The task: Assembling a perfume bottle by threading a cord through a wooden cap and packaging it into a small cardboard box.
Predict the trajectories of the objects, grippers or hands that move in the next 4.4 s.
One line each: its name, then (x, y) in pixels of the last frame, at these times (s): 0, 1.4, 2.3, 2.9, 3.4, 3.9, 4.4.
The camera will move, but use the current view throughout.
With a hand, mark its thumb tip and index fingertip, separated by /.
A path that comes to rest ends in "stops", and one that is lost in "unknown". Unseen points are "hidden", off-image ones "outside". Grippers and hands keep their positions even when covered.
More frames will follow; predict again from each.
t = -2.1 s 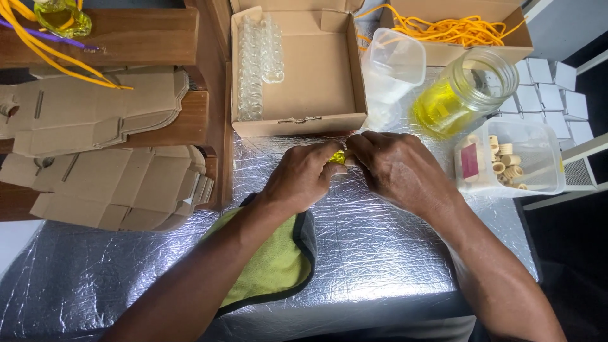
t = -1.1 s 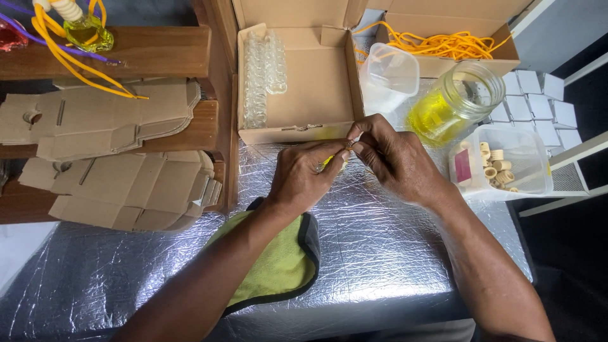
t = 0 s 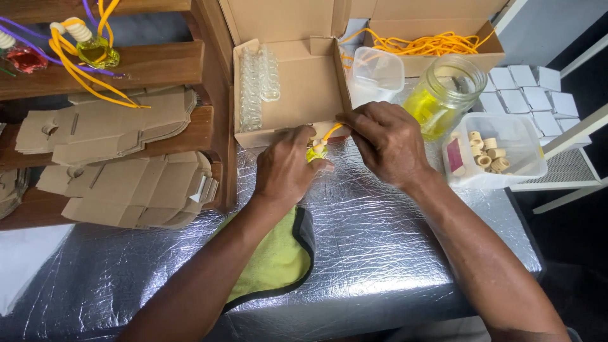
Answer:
small folding cardboard box, brown and white: (131, 191) (154, 184) (129, 195) (320, 236) (355, 227) (349, 226) (341, 216)
left hand: (324, 161)/(313, 134) (163, 223)/(165, 192) (133, 216)/(132, 218) (272, 257)/(256, 216) (327, 235)/(327, 225) (335, 255)/(333, 206) (322, 241)/(323, 238)
right hand: (350, 126)/(340, 118) (192, 187)/(181, 168) (151, 215)/(154, 205) (394, 270)/(374, 254) (414, 243)/(397, 223) (375, 310)/(361, 216) (366, 271)/(362, 232)

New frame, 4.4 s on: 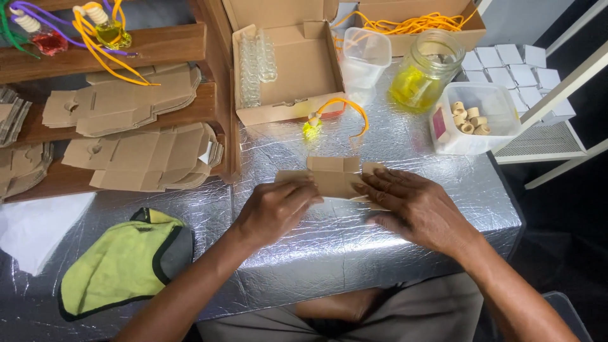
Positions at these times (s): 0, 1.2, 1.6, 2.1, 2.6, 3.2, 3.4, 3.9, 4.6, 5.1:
small folding cardboard box, brown and white: (336, 181) (336, 194) (336, 193) (342, 192) (334, 173) (338, 189) (337, 191) (337, 193) (332, 196) (332, 190)
left hand: (318, 200)/(319, 197) (320, 206)/(319, 171) (309, 204)/(307, 171) (302, 187)/(292, 159) (305, 152)/(313, 138) (321, 162)/(325, 148) (322, 161)/(316, 147) (322, 161)/(322, 148) (319, 158)/(322, 151) (316, 150)/(318, 141)
right hand: (358, 223)/(355, 191) (353, 242)/(349, 175) (347, 185)/(343, 161) (366, 180)/(366, 174) (357, 144)/(346, 129) (357, 153)/(353, 135) (362, 157)/(365, 133) (351, 157)/(345, 147) (347, 163)/(340, 151) (368, 149)/(352, 137)

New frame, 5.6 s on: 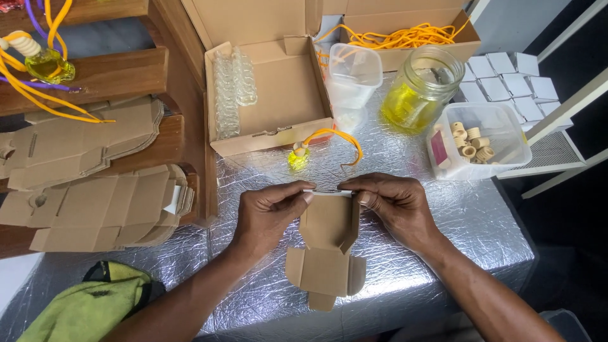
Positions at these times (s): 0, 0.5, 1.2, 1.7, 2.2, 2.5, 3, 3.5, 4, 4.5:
small folding cardboard box, brown and white: (329, 239) (329, 240) (330, 239) (326, 239) (327, 240) (329, 243) (338, 250) (336, 252) (357, 260) (360, 261)
left hand: (312, 196)/(313, 183) (310, 198)/(312, 183) (309, 196)/(315, 186) (304, 189)/(310, 179) (301, 190)/(315, 181) (312, 199)/(320, 180) (316, 206)/(323, 187) (313, 198)/(321, 188) (327, 225)/(337, 201) (321, 215)/(331, 196)
right hand: (356, 193)/(343, 186) (360, 192)/(345, 188) (358, 189)/(345, 187) (358, 187)/(345, 185) (356, 188)/(344, 185) (355, 193)/(345, 193) (360, 189)/(347, 192) (353, 192)/(345, 194) (351, 192)/(338, 200) (337, 201)/(337, 208)

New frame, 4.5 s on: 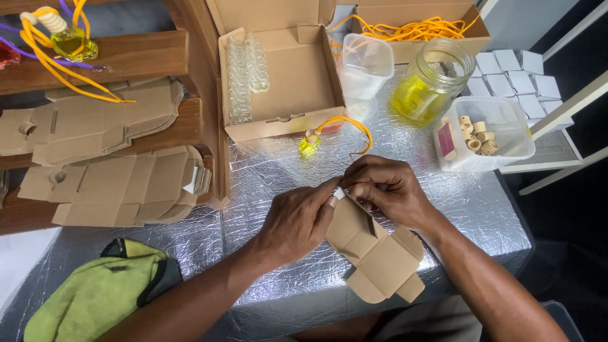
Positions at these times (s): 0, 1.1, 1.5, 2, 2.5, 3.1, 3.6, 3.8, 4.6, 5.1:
small yellow perfume bottle with wooden cap and orange cord: (309, 144) (309, 144) (309, 144) (309, 144) (312, 144) (308, 185) (307, 189) (303, 187) stops
small folding cardboard box, brown and white: (369, 243) (335, 187) (338, 200) (333, 203) (335, 198) (328, 199) (327, 194) (326, 192) (321, 190) (321, 190)
left hand: (332, 199)/(341, 182) (296, 174)/(301, 164) (307, 183)/(308, 174) (296, 174)/(304, 172) (291, 173)/(300, 171) (281, 167)/(299, 164) (291, 165)/(297, 163) (304, 170)/(299, 162) stops
right hand: (349, 186)/(348, 194) (308, 212)/(331, 156) (305, 209)/(345, 162) (344, 155)/(336, 127) (320, 133)/(312, 128) (318, 169)/(311, 163) (330, 182)/(335, 158) (343, 188)/(342, 177) (334, 178)/(333, 157) (323, 182)/(325, 181)

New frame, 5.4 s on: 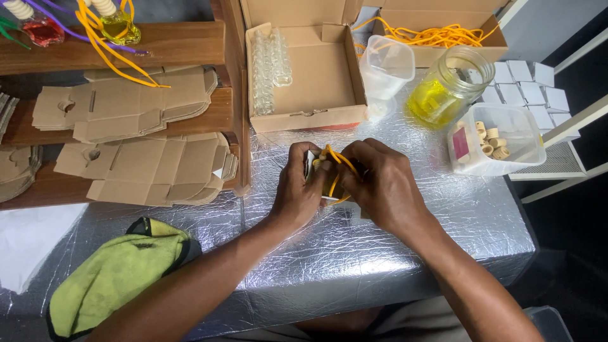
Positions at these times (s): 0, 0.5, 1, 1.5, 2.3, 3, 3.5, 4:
left hand: (325, 162)/(319, 153) (325, 164)/(320, 157) (325, 163)/(317, 154) (327, 164)/(320, 156) (324, 162)/(319, 156) (316, 152)/(318, 152) (325, 161)/(316, 153) (323, 159)/(316, 152)
right hand: (344, 167)/(343, 162) (330, 185)/(336, 184) (359, 203)/(352, 186) (336, 180)/(331, 171) (327, 188)/(323, 193) (330, 189)/(316, 188) (340, 214)/(337, 156) (340, 190)/(340, 162)

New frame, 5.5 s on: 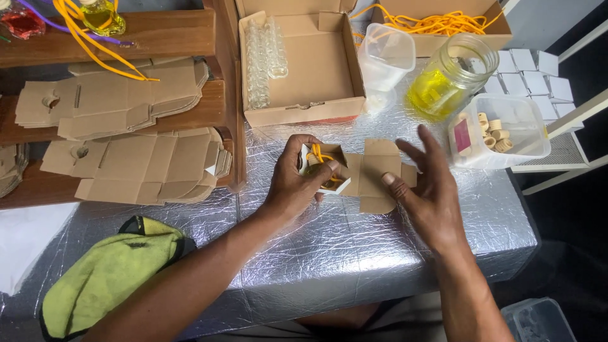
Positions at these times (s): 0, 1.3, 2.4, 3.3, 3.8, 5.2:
small folding cardboard box, brown and white: (351, 174) (338, 173) (340, 173) (338, 179) (327, 178) (330, 178)
left hand: (333, 165)/(317, 146) (324, 164)/(326, 152) (327, 170)/(327, 151) (324, 157)/(340, 146) (315, 152)/(343, 145) (317, 166)/(333, 155)
right hand: (383, 178)/(422, 130) (333, 210)/(344, 141) (337, 206)/(347, 140) (341, 208)/(347, 146) (331, 213)/(339, 143) (333, 207)/(333, 166)

